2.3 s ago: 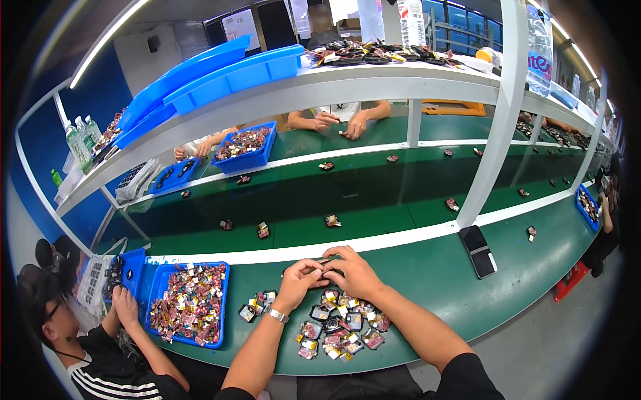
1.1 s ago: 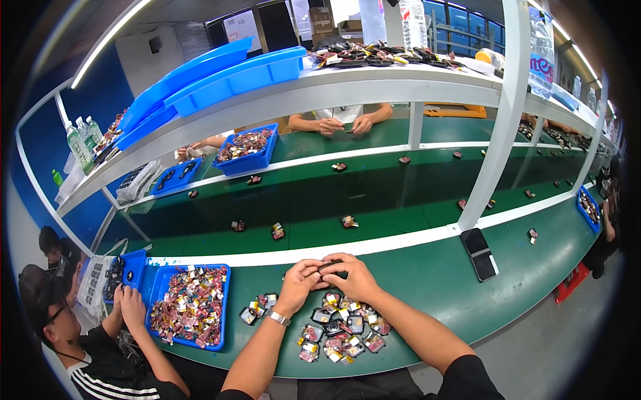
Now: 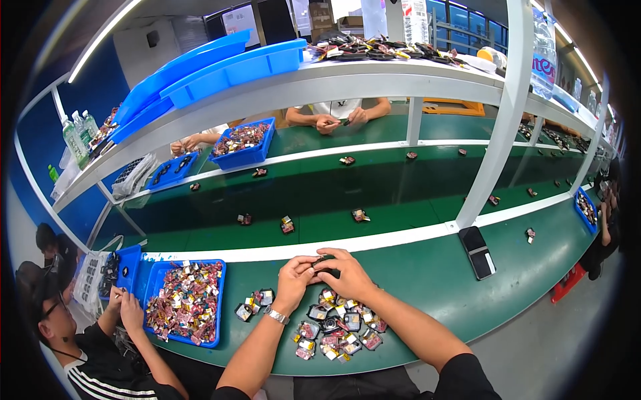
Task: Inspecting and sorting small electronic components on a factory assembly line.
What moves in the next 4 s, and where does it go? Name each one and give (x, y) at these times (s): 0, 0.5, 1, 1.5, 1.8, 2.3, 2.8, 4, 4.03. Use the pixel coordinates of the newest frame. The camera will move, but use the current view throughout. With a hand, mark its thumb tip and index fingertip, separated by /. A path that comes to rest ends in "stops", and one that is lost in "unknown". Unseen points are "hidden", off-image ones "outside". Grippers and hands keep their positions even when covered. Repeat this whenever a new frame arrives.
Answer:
small black casing with circuit board: (319, 264) (321, 267) (320, 267) (314, 264) (320, 266) (447, 49) hidden hidden hidden
small black casing with circuit board: (360, 215) (360, 215) (360, 215) (360, 215) (360, 215) (360, 215) (360, 215) (301, 293) (302, 293)
left hand: (312, 269)/(316, 259) (315, 268)/(317, 259) (314, 270)/(317, 260) (310, 269)/(311, 262) (315, 267)/(318, 260) (320, 268)/(324, 261) (322, 266)/(327, 261) stops
right hand: (322, 275)/(318, 268) (326, 270)/(325, 264) (327, 272)/(326, 265) (321, 272)/(320, 268) (327, 273)/(324, 267) (440, 53)/(449, 51) (414, 204)/(421, 193) (338, 282)/(336, 274) (339, 282)/(336, 274)

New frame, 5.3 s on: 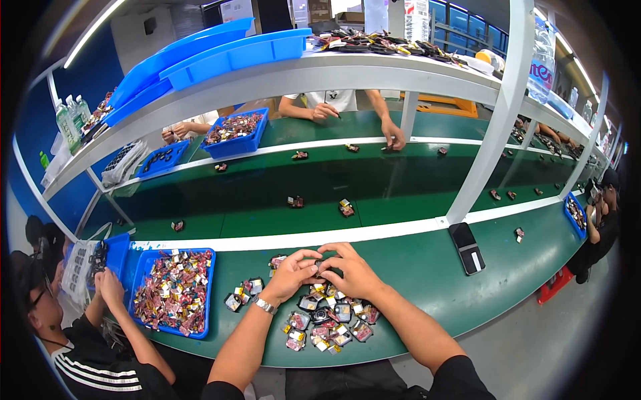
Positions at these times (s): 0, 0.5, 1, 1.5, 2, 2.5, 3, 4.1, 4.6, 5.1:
small black casing with dangling battery: hidden hidden hidden hidden hidden hidden (514, 268) (514, 268) (496, 275) (509, 275)
left hand: (315, 267)/(319, 257) (311, 263)/(315, 255) (313, 265)/(317, 257) (309, 262)/(313, 253) (309, 259)/(312, 251) (310, 259)/(313, 250) (312, 260)/(314, 252) (302, 255)/(304, 251) stops
right hand: (325, 274)/(325, 271) (321, 273)/(322, 268) (323, 273)/(318, 265) (321, 269)/(317, 260) (321, 264)/(319, 258) (320, 266)/(319, 257) (323, 265)/(322, 258) (463, 253)/(472, 240) (489, 277)/(494, 269) (454, 256)/(481, 244)

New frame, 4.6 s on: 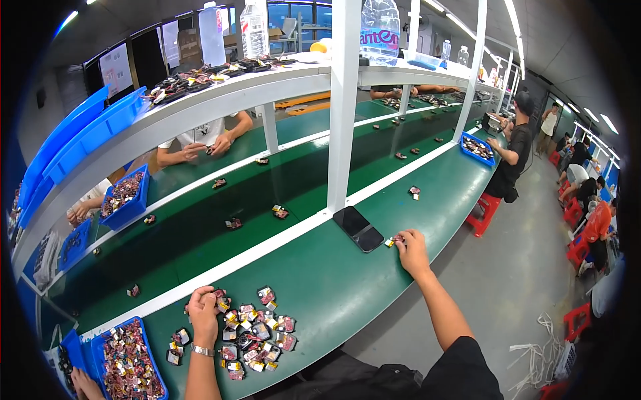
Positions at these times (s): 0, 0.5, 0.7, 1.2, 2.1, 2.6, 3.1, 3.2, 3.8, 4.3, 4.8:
black smartphone: (358, 229) (357, 225) (354, 227) (359, 214) (383, 36) (382, 33) (364, 42) (360, 44) (360, 33) (335, 37) (380, 50)
small black casing with dangling battery: (399, 241) (417, 233) stops
right hand: (399, 243)/(401, 234) (354, 240)/(377, 218) (351, 242)/(372, 221) (361, 231)/(369, 215) (387, 37)/(381, 39) (386, 31)/(377, 38) (362, 29)/(354, 42) (358, 31)/(354, 43) (352, 17)/(337, 26) (337, 27)/(327, 35) (381, 39)/(379, 45)

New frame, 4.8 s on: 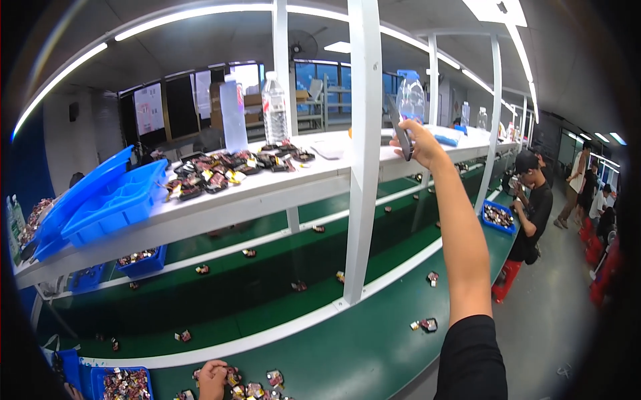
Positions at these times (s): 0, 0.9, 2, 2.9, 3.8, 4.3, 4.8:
small black casing with circuit board: (230, 375) hidden (231, 376) (247, 373) (232, 370) (218, 371) (212, 377)
black smartphone: (402, 135) (329, 133) hidden (395, 134) hidden hidden hidden
small black casing with circuit board: (298, 286) (298, 286) (298, 286) (337, 265) (296, 368) stops
small black casing with yellow-taped battery: (340, 277) (340, 277) (340, 277) (340, 277) (387, 263) (377, 303) (271, 370)
right hand: (402, 124)/(400, 128) (342, 140)/(342, 138) (377, 137)/(384, 135) (326, 271)/(337, 265) (381, 265)/(391, 251) (372, 311)/(377, 297) (269, 379)/(268, 365)

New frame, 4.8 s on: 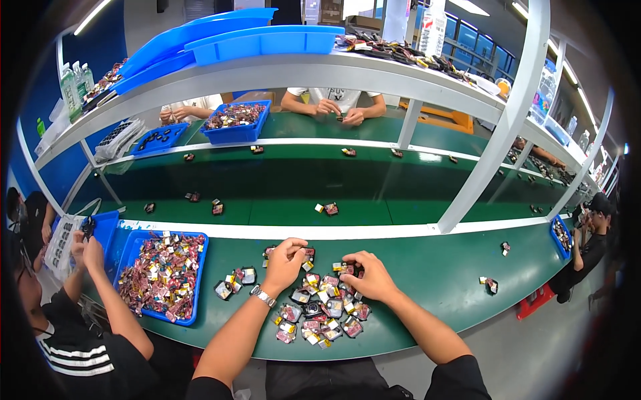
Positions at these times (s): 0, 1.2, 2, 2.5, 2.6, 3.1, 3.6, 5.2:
small black casing with circuit board: (304, 255) (378, 205) (399, 202) stops
small black casing with circuit board: (330, 209) (330, 209) (314, 255) (313, 251) stops
right hand: (343, 278)/(346, 262) (379, 201)/(389, 198) (322, 261)/(314, 242) (318, 259)/(318, 250) (319, 259)/(319, 251) (319, 260)/(318, 256) (317, 261)/(316, 257) (313, 260)/(312, 253)

